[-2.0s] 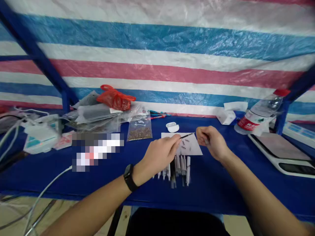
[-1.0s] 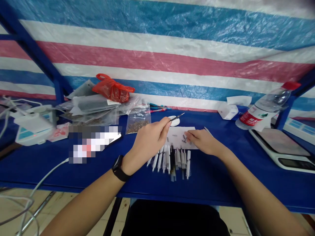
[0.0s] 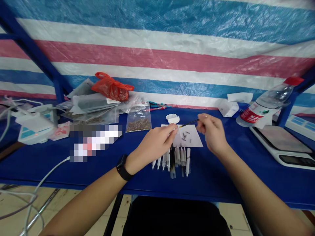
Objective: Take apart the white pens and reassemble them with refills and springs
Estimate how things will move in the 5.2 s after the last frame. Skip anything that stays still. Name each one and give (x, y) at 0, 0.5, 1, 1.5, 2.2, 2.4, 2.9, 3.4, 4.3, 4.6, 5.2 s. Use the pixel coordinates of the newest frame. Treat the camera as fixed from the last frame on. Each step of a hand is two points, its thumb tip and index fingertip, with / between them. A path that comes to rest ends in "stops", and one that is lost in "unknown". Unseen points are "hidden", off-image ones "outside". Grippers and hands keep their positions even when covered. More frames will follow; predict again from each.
white pen (second barrel): hidden (213, 140) (213, 140) (213, 140) (213, 140) (213, 140) (213, 140) (213, 140) (213, 142) (212, 139) (186, 133)
black pen refill (first): (181, 127) (176, 156) hidden hidden hidden hidden hidden hidden hidden hidden hidden
grey pen grip (first): hidden hidden hidden hidden hidden (205, 132) (187, 136) (177, 147) hidden hidden hidden
left hand: (175, 132)/(176, 133) (154, 136)/(157, 140) (157, 141)/(156, 142) (157, 137)/(155, 142) (169, 129)/(166, 134) (171, 133)/(168, 139) (169, 130)/(166, 136) (171, 132)/(166, 139) (170, 133)/(166, 139) (171, 135)/(168, 141) (181, 139)/(178, 142)
right hand: (197, 113)/(203, 129) (174, 143)/(189, 147) (181, 126)/(185, 138) (166, 187)/(184, 175) (195, 122)/(205, 138) (196, 124)/(198, 128) (188, 141)/(185, 137) (174, 150)/(177, 145) (203, 134)/(209, 133) (202, 129)/(210, 129) (188, 125)/(190, 135)

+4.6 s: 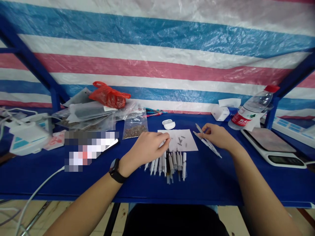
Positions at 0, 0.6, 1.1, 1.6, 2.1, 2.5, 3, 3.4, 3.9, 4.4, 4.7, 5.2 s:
white pen (second barrel): (206, 142) (179, 138) (180, 145) (175, 138) (176, 139) (177, 140) (176, 140) (175, 139) (174, 138) (172, 140) (171, 139) (169, 138)
grey pen grip (second): hidden (193, 130) (194, 135) (187, 130) (188, 132) (189, 134) (188, 134) (187, 133) (190, 129) (204, 122) (196, 137) (196, 134)
left hand: (167, 140)/(164, 146) (177, 144)/(174, 147) (184, 144)/(167, 157) (180, 139)/(177, 148) (181, 141)/(178, 143) (180, 141)/(179, 146) (181, 139)/(178, 148) (179, 138)/(177, 147) (179, 138)/(180, 147) (178, 138)/(181, 146) (177, 136)/(179, 144) (175, 135)/(176, 143)
right hand: (197, 133)/(203, 133) (181, 131)/(184, 140) (186, 137)/(184, 144) (186, 134)/(184, 121) (184, 130)/(186, 126) (184, 133)/(186, 123) (181, 134)/(185, 129) (183, 133)/(185, 126) (189, 131)/(193, 119) (208, 115)/(210, 113) (191, 127)/(187, 128) (193, 122)/(193, 128)

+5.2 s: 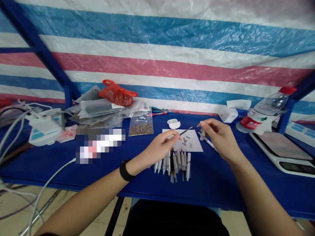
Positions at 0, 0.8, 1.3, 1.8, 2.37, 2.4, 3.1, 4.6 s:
white pen (second barrel): (175, 136) (173, 135) (171, 136) (167, 132) (166, 137) (166, 138) (166, 143) hidden
white pen (third barrel): (210, 143) (210, 143) (210, 143) (210, 143) (210, 143) (210, 143) (210, 143) (186, 138)
black pen refill (second): (186, 131) (183, 131) (196, 127) (173, 160) hidden hidden hidden hidden
grey pen grip (second): (202, 134) (197, 142) (203, 134) (193, 140) (183, 146) (183, 146) (180, 147) hidden
left hand: (180, 134)/(181, 142) (179, 135)/(179, 142) (177, 136)/(176, 142) (174, 133)/(173, 136) (170, 139)/(168, 139) (171, 139)/(168, 139) (170, 144)/(168, 143) (186, 145)/(181, 148)
right hand: (200, 122)/(199, 129) (187, 133)/(186, 135) (197, 122)/(199, 130) (172, 150)/(173, 156) (174, 145)/(182, 147) (173, 146)/(182, 148) (171, 146)/(178, 149) (192, 132)/(195, 135)

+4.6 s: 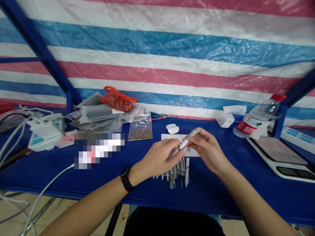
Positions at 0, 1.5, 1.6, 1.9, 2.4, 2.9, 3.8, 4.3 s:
white pen (third barrel): (184, 144) (203, 134) (203, 134) (202, 135) (191, 140) (182, 143) (179, 143) (178, 142)
grey pen grip (third): (194, 132) (218, 125) (218, 125) (218, 125) (203, 129) (191, 137) stops
left hand: (184, 150)/(180, 153) (175, 199)/(189, 148) (173, 196)/(189, 150) (171, 188)/(186, 148) (186, 158)/(185, 145) (181, 145)/(177, 154) (178, 145)/(176, 150) (179, 145)/(179, 147)
right hand: (189, 137)/(193, 140) (214, 119)/(215, 133) (214, 119)/(216, 133) (212, 120)/(216, 134) (199, 127)/(203, 138) (186, 137)/(184, 141) (184, 139)/(185, 136) (184, 140)/(187, 136)

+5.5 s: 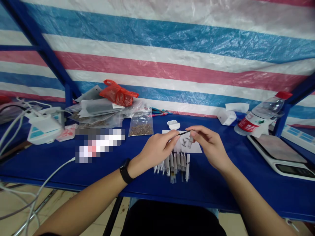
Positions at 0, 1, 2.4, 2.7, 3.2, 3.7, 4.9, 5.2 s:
white pen (third barrel): (175, 136) (173, 133) (167, 139) (147, 157) (144, 154) stops
white pen with clip: (188, 167) (188, 167) (188, 167) (188, 167) (188, 167) (188, 167) (187, 169) (197, 171)
black pen refill (third): (184, 133) (181, 129) (174, 154) hidden hidden hidden hidden hidden
grey pen grip (third): (191, 139) (196, 138) hidden (188, 139) (189, 137) (186, 139) (186, 156) hidden
left hand: (177, 138)/(179, 140) (174, 134)/(174, 138) (165, 139)/(165, 142) (159, 134)/(159, 137) (153, 140)/(153, 143) (154, 137)/(150, 142) (155, 137)/(152, 140) (156, 137)/(153, 140)
right hand: (189, 132)/(186, 132) (192, 133)/(193, 136) (174, 142)/(175, 145) (185, 132)/(188, 137) (182, 137)/(185, 135) (180, 140)/(184, 137) (183, 158)/(186, 159) (185, 160)/(188, 159)

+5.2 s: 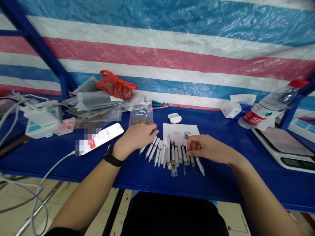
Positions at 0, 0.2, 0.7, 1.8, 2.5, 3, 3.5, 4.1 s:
white pen (third barrel): (143, 149) (143, 149) (143, 149) (143, 149) (143, 149) (143, 149) (143, 147) (149, 130)
white pen with clip: (199, 165) (209, 161) stops
left hand: (156, 131)/(153, 134) (159, 131)/(154, 135) (171, 149)/(156, 146) (175, 151)/(159, 144) (168, 134)/(157, 136) (157, 126)/(148, 134) (149, 137)/(145, 137) (150, 131)/(148, 132)
right hand: (186, 154)/(189, 153) (187, 147)/(191, 148) (173, 152)/(183, 152) (178, 151)/(196, 147) (195, 121)/(206, 129) (189, 132)/(189, 133) (192, 134)/(191, 134) (195, 130)/(194, 129)

